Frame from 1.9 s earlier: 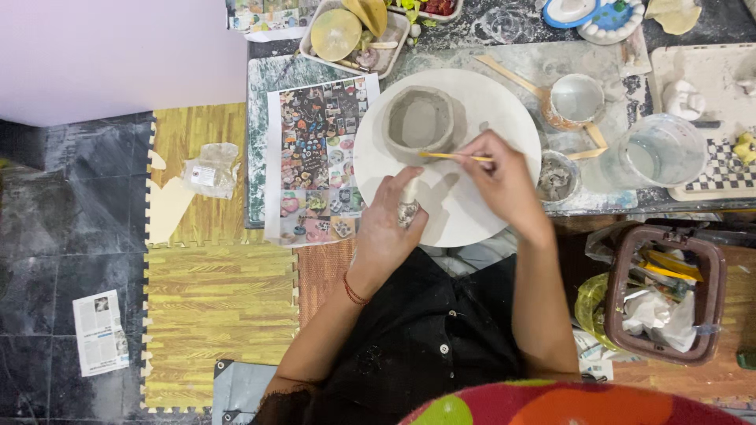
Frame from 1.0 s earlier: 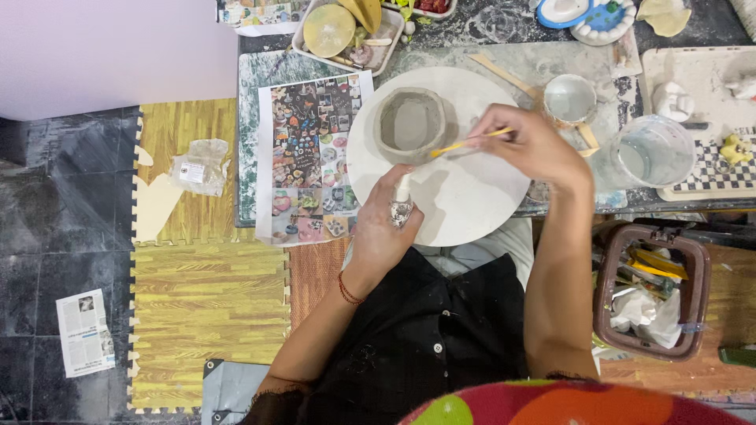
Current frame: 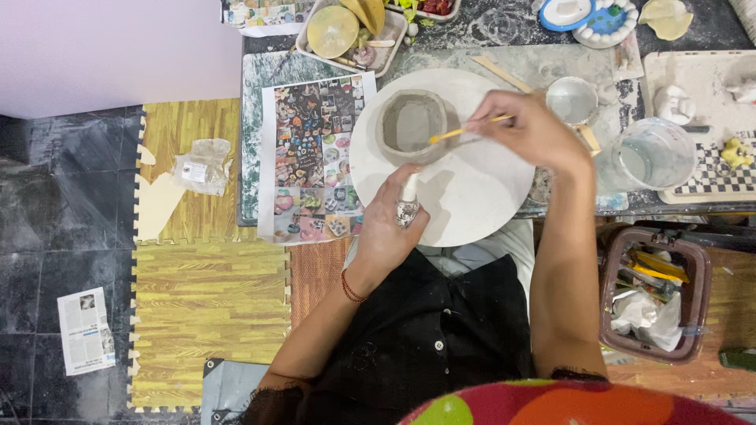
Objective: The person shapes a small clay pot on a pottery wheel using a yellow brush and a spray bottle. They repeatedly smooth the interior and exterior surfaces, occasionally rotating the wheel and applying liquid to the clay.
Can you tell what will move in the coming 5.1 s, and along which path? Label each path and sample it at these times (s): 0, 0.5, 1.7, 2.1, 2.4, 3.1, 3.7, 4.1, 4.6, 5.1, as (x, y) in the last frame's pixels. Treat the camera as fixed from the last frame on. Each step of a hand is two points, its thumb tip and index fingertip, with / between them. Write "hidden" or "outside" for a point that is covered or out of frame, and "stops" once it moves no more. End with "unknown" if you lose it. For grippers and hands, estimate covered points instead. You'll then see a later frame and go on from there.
yellow brush tool: (469, 128) (490, 123) (497, 151) (423, 207) (413, 198) (437, 210) (413, 205) (426, 207) (475, 191) (462, 184)
small clear spray bottle: (408, 205) (430, 218) (368, 217) (370, 220) (368, 217) (373, 219) stops
small gray clay pot: (415, 124) (409, 138) stops
left hand: (425, 210)/(413, 165) (448, 227)/(443, 182) (384, 214)/(370, 187) (385, 214)/(374, 192) (384, 211)/(369, 191) (388, 212)/(373, 190) stops
right hand: (475, 129)/(475, 128) (501, 125)/(500, 124) (499, 154)/(503, 155) (423, 214)/(429, 209) (416, 205)/(424, 200) (434, 211)/(443, 209) (411, 209)/(416, 200) (430, 213)/(434, 208) (473, 193)/(472, 188) (464, 186)/(463, 183)

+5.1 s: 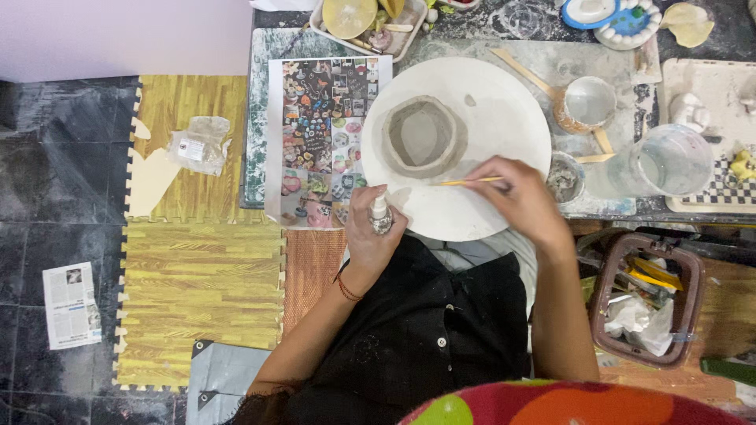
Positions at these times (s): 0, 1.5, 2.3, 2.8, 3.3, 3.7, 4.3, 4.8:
yellow brush tool: (472, 181) (524, 130) (611, 173) (619, 208) (562, 200) (531, 226) (492, 242) (496, 211)
small clear spray bottle: (380, 215) (404, 184) (526, 140) (520, 125) stops
small gray clay pot: (421, 135) (438, 106) (451, 103) stops
left hand: (397, 210)/(379, 188) (420, 188)/(401, 157) (534, 151)/(549, 124) (502, 181)/(499, 143) (468, 206)/(469, 193) (451, 203)/(458, 198) (455, 216)/(459, 205) (429, 173)/(429, 165)
right hand: (474, 183)/(473, 179) (536, 136)/(536, 145) (546, 161)/(573, 181) (529, 184)/(565, 210) (480, 206)/(514, 220) (465, 211)/(504, 224) (458, 210)/(495, 227) (453, 203)/(487, 205)

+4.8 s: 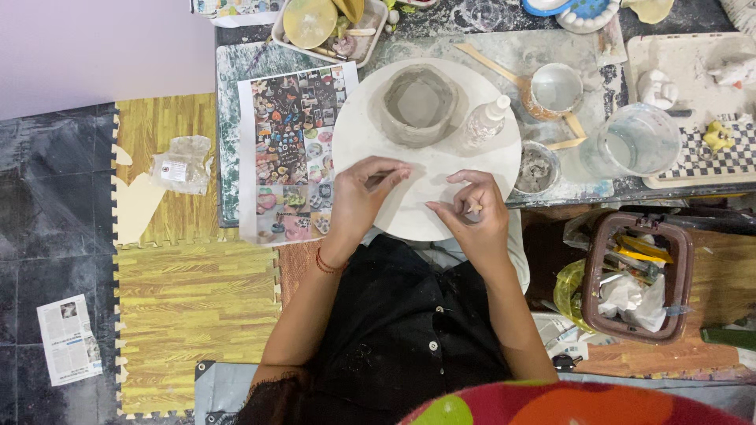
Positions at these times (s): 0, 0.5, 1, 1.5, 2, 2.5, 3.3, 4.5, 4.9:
yellow brush tool: (474, 208) (471, 210) (468, 212) (466, 213) (469, 209) (473, 209) (429, 161) (436, 157) (429, 164)
left hand: (405, 175)/(404, 166) (397, 156)/(397, 148) (402, 149)/(382, 142) (402, 151)/(387, 110) (404, 148)/(393, 100) (410, 164)/(381, 117) (415, 177)/(381, 152) stops
right hand: (431, 203)/(464, 202) (434, 200)/(460, 203) (433, 201)/(461, 207) (433, 202)/(460, 208) (436, 198)/(462, 205) (453, 199)/(470, 208) (438, 169)/(434, 157) (445, 162)/(450, 158) (432, 168)/(436, 163)

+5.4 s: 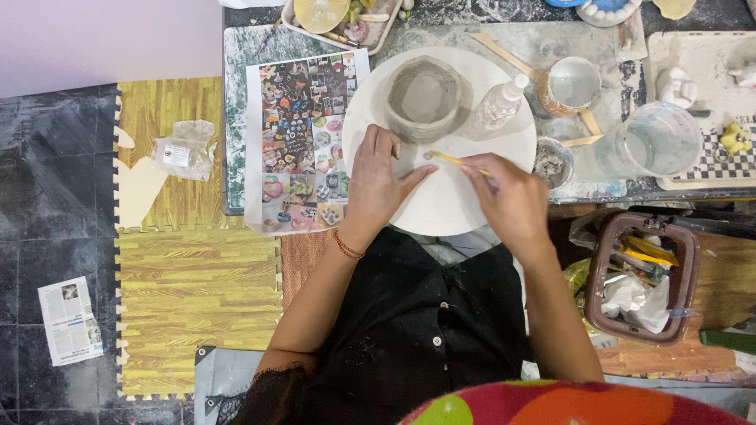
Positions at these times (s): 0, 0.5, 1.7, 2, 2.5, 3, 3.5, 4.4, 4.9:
yellow brush tool: (458, 163) (463, 156) (453, 167) (440, 148) (447, 151) (449, 163) (467, 180) (440, 181) (437, 182)
small gray clay pot: (423, 96) (423, 96) (423, 96) (423, 96) (423, 96) (409, 107) (406, 125) (401, 140) (401, 140)
left hand: (433, 169)/(396, 150) (433, 169)/(396, 152) (412, 149)/(384, 152) (407, 152)/(380, 158) (410, 151)/(384, 157) (395, 180)/(389, 179) (415, 218)/(401, 222) (408, 209)/(396, 214) (408, 207)/(396, 214)
right hand: (466, 169)/(469, 164) (469, 162)/(470, 154) (461, 170)/(462, 162) (452, 153)/(454, 149) (460, 158)/(460, 150) (462, 169)/(464, 161) (477, 196)/(481, 187) (438, 198)/(447, 192) (433, 199)/(441, 193)

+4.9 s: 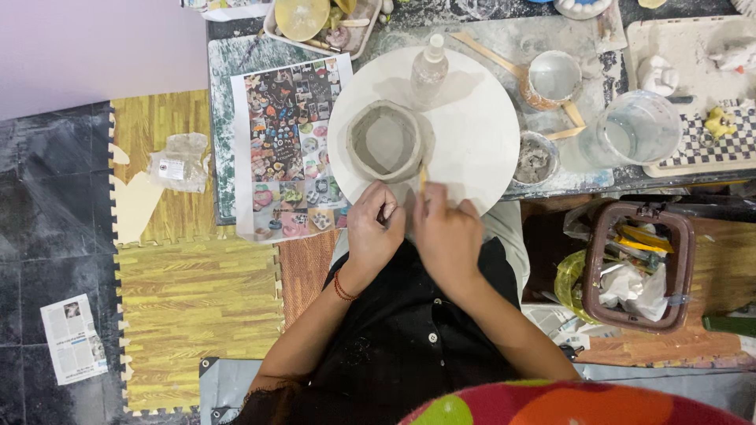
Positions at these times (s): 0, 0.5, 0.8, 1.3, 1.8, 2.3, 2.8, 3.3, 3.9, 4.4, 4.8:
yellow brush tool: (423, 179) (421, 178) (432, 178) (423, 172) (417, 185) (425, 210) (419, 187) (427, 186) (479, 175) (482, 187) (493, 194)
small gray clay pot: (385, 139) (385, 139) (385, 139) (385, 139) (385, 139) (385, 139) (385, 147) (387, 150) (387, 158) (394, 163) (403, 164)
left hand: (396, 206)/(384, 213) (392, 206)/(380, 213) (389, 206)/(377, 215) (391, 208)/(379, 215) (389, 208)/(378, 217) (352, 207)/(346, 215) (351, 182)/(328, 153) (357, 187)/(336, 158) (370, 201)/(339, 171) (380, 211)/(331, 167) (352, 194)/(311, 165)
right hand: (420, 197)/(428, 190) (418, 193)/(426, 189) (427, 196)/(437, 189) (422, 190)/(430, 187) (413, 206)/(420, 200) (435, 227)/(440, 219) (426, 195)/(426, 193) (433, 194)/(432, 189) (480, 181)/(478, 176) (486, 189)/(485, 183) (500, 197)/(500, 191)

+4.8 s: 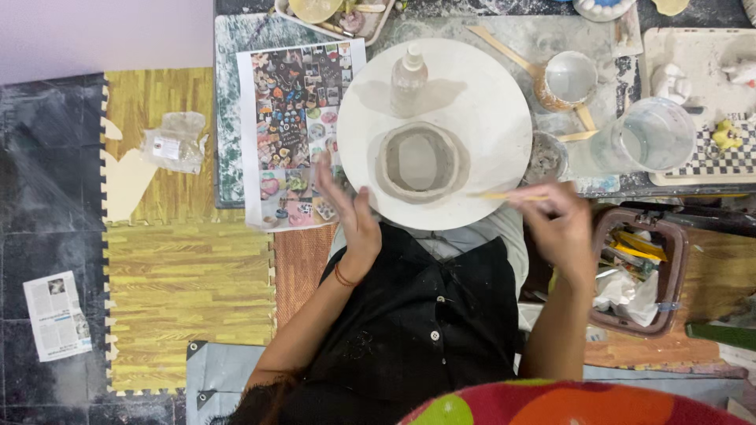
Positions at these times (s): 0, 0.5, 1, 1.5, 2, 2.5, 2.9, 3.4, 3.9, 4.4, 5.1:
yellow brush tool: (508, 196) (497, 212) (554, 186) (491, 81) (491, 81) (503, 83) (584, 164) (584, 170) (579, 157) (578, 164) (572, 157)
round white pottery wheel: (435, 133) (436, 133) (439, 132) (458, 100) stops
small gray clay pot: (419, 161) (429, 164) (439, 163) (456, 130) stops
left hand: (363, 188)/(324, 155) (390, 205)/(349, 163) (418, 206)/(359, 159) (456, 212)/(368, 147) (460, 196)/(377, 133) (455, 199)/(377, 132) stops
right hand: (512, 200)/(512, 193) (498, 218)/(505, 210) (558, 191)/(559, 183) (577, 164)/(580, 143) (540, 157)/(548, 146) (508, 101)/(518, 90) (593, 193)/(597, 182) (585, 182)/(591, 184) (578, 165)/(582, 167) stops

